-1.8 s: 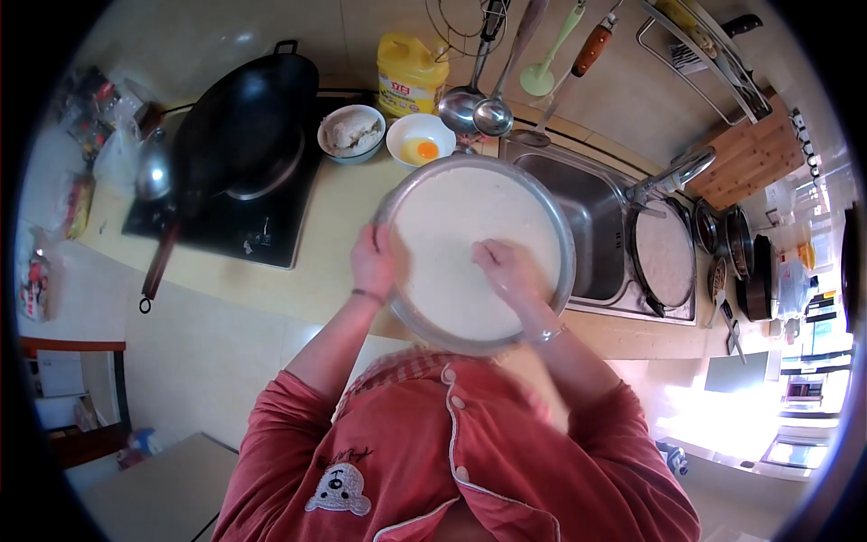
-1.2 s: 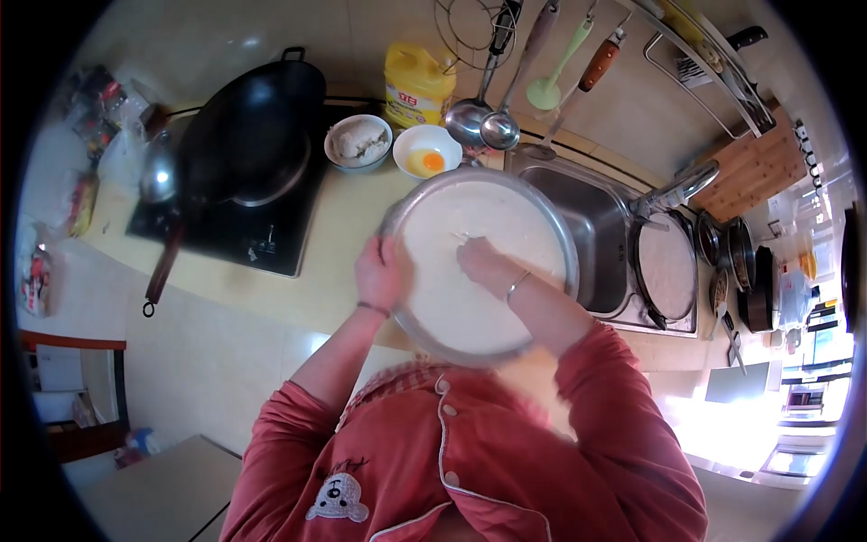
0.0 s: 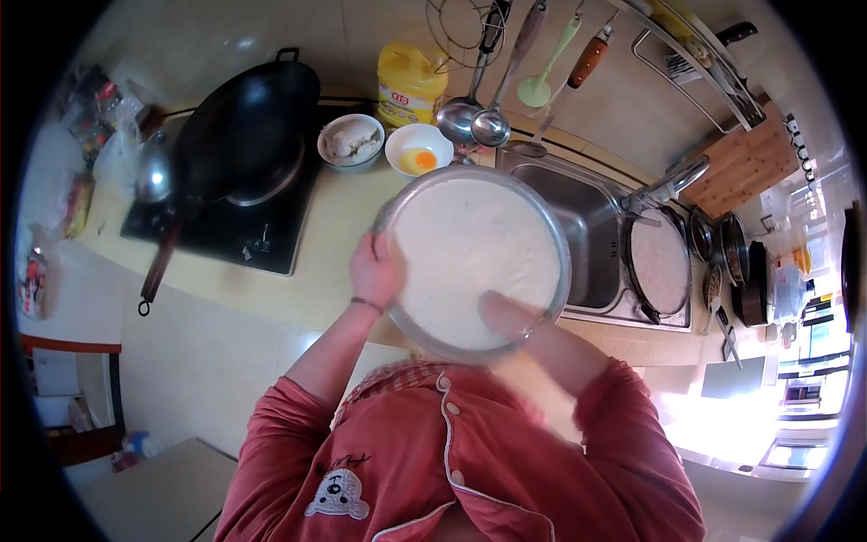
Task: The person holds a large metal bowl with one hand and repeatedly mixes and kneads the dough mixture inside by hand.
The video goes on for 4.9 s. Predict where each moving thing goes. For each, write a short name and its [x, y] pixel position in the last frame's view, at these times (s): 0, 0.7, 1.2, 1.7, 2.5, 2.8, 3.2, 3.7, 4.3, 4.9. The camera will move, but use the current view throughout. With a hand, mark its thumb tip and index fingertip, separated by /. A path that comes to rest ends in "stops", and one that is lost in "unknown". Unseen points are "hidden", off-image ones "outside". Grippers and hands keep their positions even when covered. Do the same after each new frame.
white lumpy dough mixture: [481, 285] [453, 286] [467, 270] stops
right hand: [477, 314]/[479, 316] [430, 307]/[433, 309] [463, 247]/[463, 255] [464, 267]/[457, 257] [477, 247]/[463, 254] [467, 260]/[465, 256] [474, 256]/[466, 258] [465, 267]/[465, 254] [487, 250]/[467, 252] [491, 250]/[464, 248]

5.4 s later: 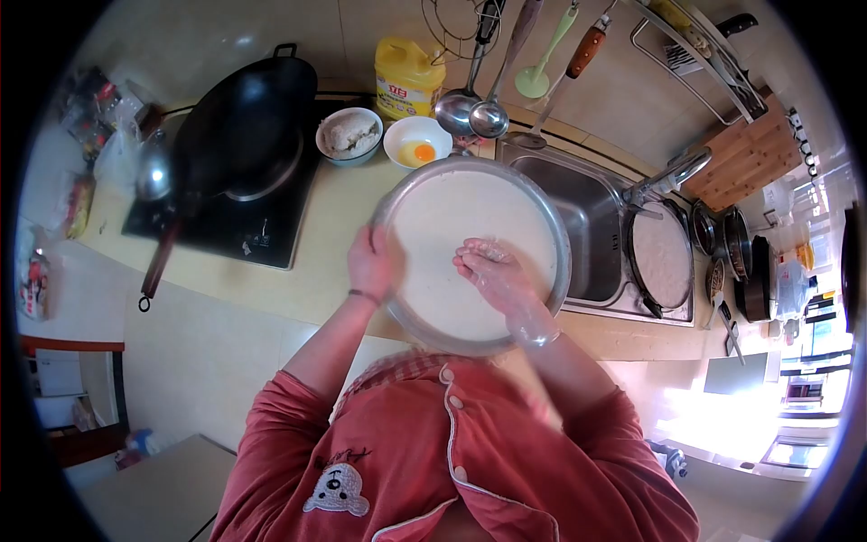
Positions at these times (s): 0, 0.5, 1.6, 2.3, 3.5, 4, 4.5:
white lumpy dough mixture: [480, 255] [471, 262] [463, 265] [469, 266] [474, 268] [478, 262] [482, 258]
right hand: [475, 250]/[467, 244] [479, 247]/[459, 243] [454, 275]/[448, 262] [469, 290]/[466, 290] [461, 250]/[458, 267] [481, 234]/[479, 247] [480, 247]/[475, 241]

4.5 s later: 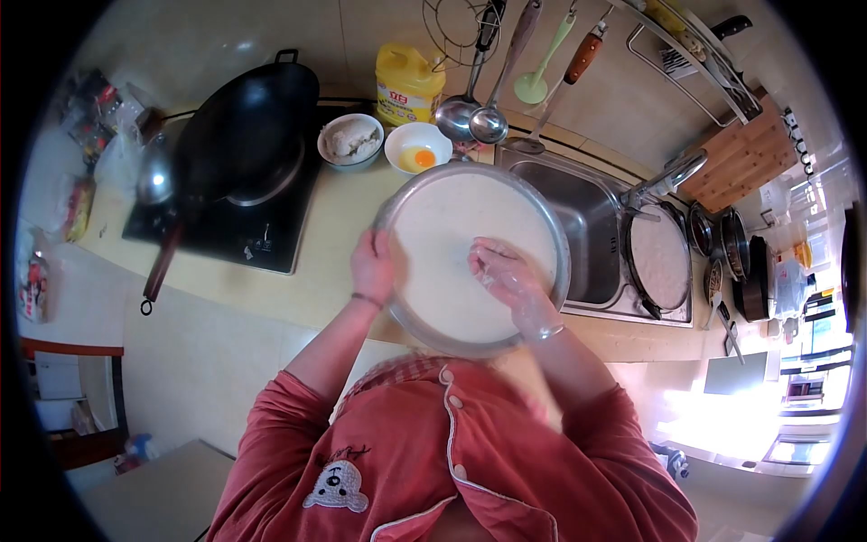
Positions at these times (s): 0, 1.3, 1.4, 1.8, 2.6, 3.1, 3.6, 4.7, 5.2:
right hand: [481, 250]/[476, 245] [483, 253]/[475, 243] [483, 251]/[473, 244] [482, 254]/[479, 245] [482, 258]/[476, 243] [488, 250]/[481, 247] [480, 262]/[481, 251] [470, 241]/[470, 260] [458, 265]/[456, 260]

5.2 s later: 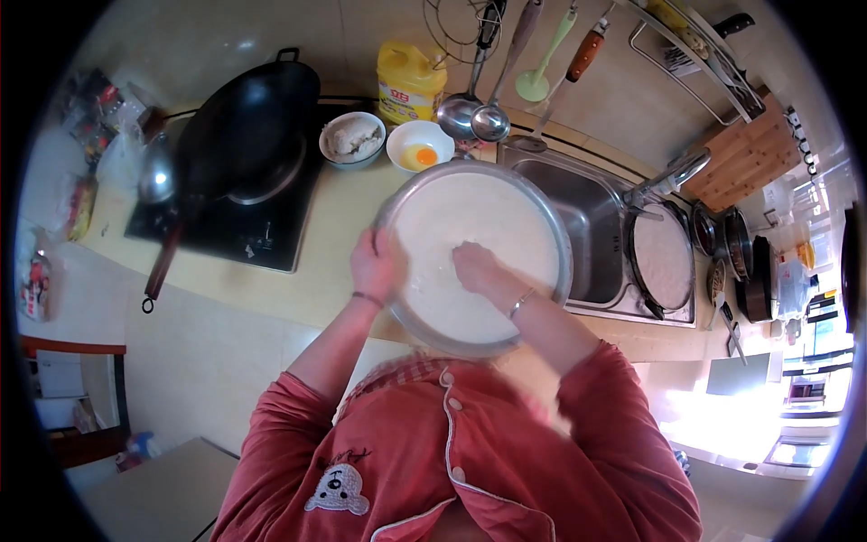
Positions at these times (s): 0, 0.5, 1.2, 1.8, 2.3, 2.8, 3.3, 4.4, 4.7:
white lumpy dough mixture: [470, 259] [486, 267] [475, 285] [475, 279] [476, 271] [482, 271] [486, 273] [494, 267] [491, 260]
right hand: [459, 264]/[457, 259] [501, 297]/[501, 299] [470, 314]/[469, 317] [468, 266]/[461, 273] [476, 268]/[468, 262] [486, 256]/[477, 257] [486, 258]/[477, 264] [496, 248]/[489, 268] [495, 253]/[486, 249]

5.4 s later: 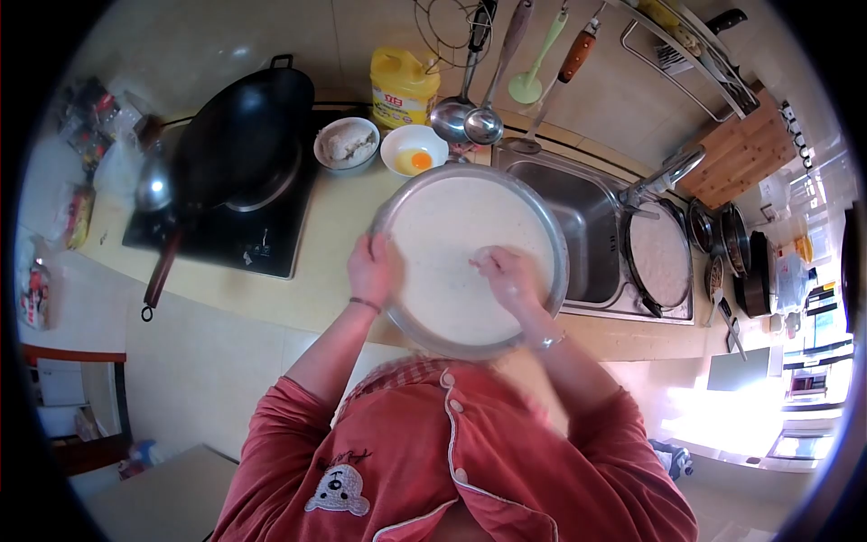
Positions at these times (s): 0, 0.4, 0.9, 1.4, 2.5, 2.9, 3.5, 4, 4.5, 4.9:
white lumpy dough mixture: [481, 259] [477, 249] [487, 255] [480, 281] [476, 261] [477, 257] [480, 265] [480, 267] [481, 267] [480, 259]
right hand: [483, 253]/[478, 257] [473, 252]/[470, 242] [512, 280]/[514, 281] [480, 315]/[480, 316] [472, 239]/[462, 262] [477, 253]/[460, 249] [486, 238]/[466, 249] [484, 245]/[470, 257] [478, 257]/[466, 250] [474, 261]/[465, 246]

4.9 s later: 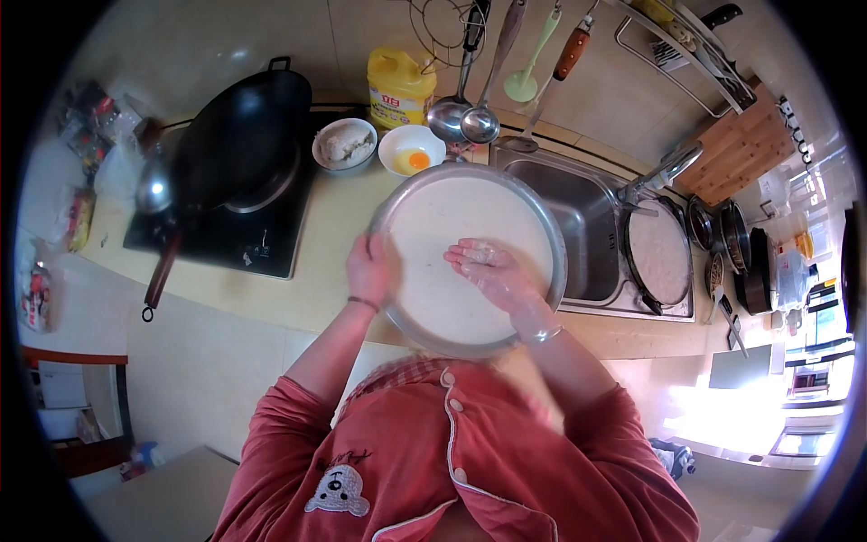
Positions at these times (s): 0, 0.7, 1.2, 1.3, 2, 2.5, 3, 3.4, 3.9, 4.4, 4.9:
white lumpy dough mixture: [477, 257] [484, 253] [477, 261] [475, 261] [476, 265] [476, 266] [468, 266] [473, 268] [457, 253] [461, 248] [461, 264]
right hand: [471, 259]/[462, 244] [473, 258]/[467, 241] [501, 235]/[464, 244] [499, 237]/[464, 245] [478, 254]/[465, 250] [476, 249]/[462, 254] [492, 244]/[459, 245] [482, 250]/[460, 255] [445, 248]/[449, 244] [461, 261]/[462, 255] [454, 277]/[456, 279]

